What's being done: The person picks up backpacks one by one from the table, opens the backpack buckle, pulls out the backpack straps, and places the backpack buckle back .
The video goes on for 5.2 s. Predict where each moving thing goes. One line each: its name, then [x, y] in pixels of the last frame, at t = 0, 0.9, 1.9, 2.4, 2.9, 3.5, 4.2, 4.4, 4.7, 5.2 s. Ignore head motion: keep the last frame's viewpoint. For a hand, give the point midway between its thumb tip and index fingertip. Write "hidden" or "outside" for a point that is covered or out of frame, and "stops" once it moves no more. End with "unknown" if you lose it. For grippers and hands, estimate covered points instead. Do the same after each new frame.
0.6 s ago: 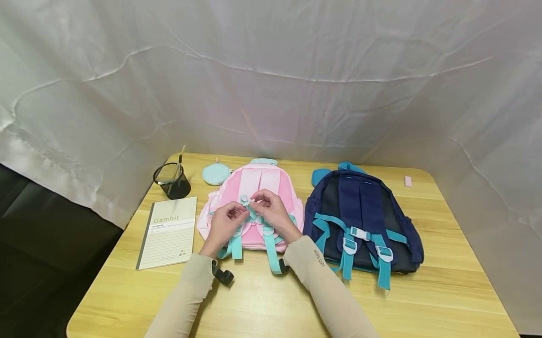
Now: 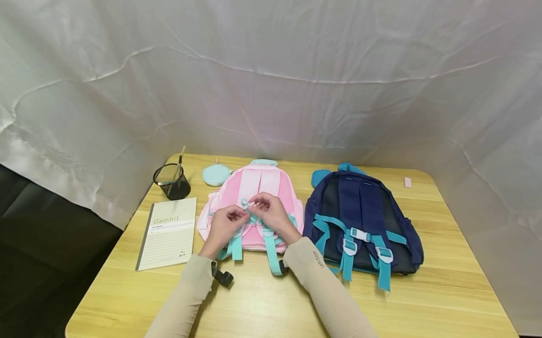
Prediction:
pink backpack's mint chest strap with buckle: [246, 205] [250, 206] [253, 207] [251, 208] [252, 208] [257, 203] [263, 199] [263, 200] [265, 200] [268, 203]
right hand: [251, 205] [252, 201] [255, 198] [252, 200] [255, 200] [265, 189] [274, 188] [276, 188] [279, 188] [286, 192]

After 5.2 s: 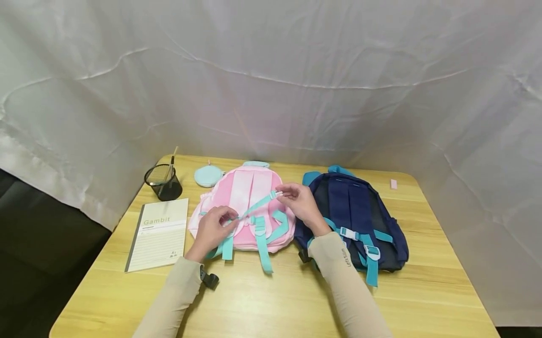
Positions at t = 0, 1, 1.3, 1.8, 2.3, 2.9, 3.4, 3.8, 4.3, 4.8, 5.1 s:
left hand: [239, 219] [239, 220] [239, 220] [239, 220] [239, 220] [240, 220] [241, 215] [284, 218] [348, 229] stops
right hand: [279, 192] [281, 199] [281, 200] [281, 200] [281, 201] [282, 201] [284, 195] [312, 194] [355, 224] [350, 233] [348, 230]

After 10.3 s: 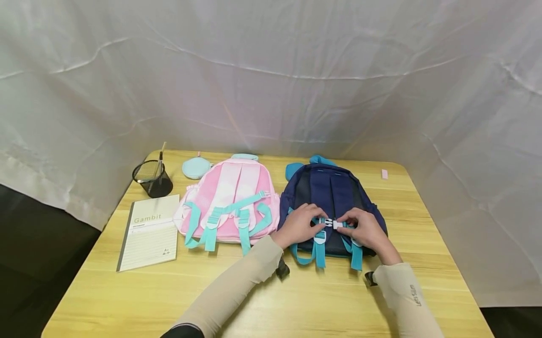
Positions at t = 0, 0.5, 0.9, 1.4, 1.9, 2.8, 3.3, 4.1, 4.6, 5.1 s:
navy backpack's teal chest strap with white buckle: [329, 223] [328, 222] [329, 224] [331, 219] [330, 216] [327, 220] [327, 217] [330, 211] stops
left hand: [328, 223] [330, 221] [328, 224] [330, 220] [331, 216] [323, 214] [322, 211] stops
right hand: [339, 226] [338, 226] [338, 226] [338, 224] [333, 217] [326, 220] [330, 218] [332, 212] stops

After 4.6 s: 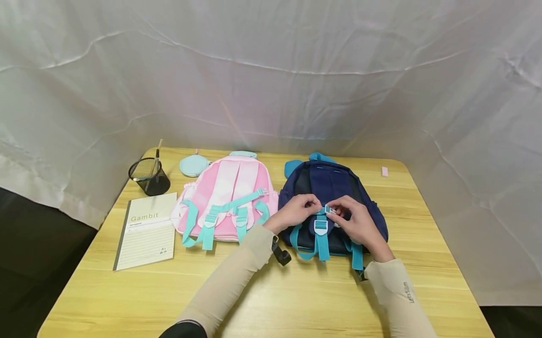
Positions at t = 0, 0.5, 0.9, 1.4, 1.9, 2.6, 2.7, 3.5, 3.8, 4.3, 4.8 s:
left hand: [322, 208] [325, 208] [321, 209] [324, 209] [324, 209] [323, 209] [323, 208] [327, 208] [328, 209] [327, 212] [328, 218]

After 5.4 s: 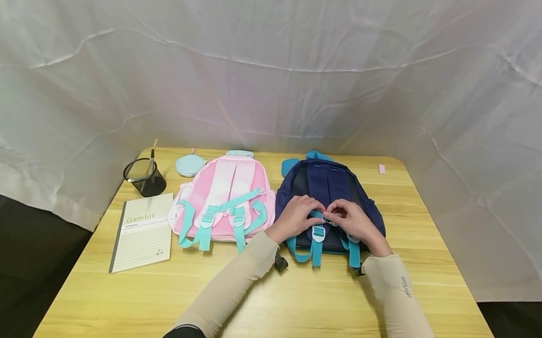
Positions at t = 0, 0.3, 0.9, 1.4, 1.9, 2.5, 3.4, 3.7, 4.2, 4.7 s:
navy backpack's teal chest strap with white buckle: [324, 218] [325, 218] [324, 218] [323, 217] [327, 217] [326, 217] [326, 211] [326, 210] [329, 207] [329, 207]

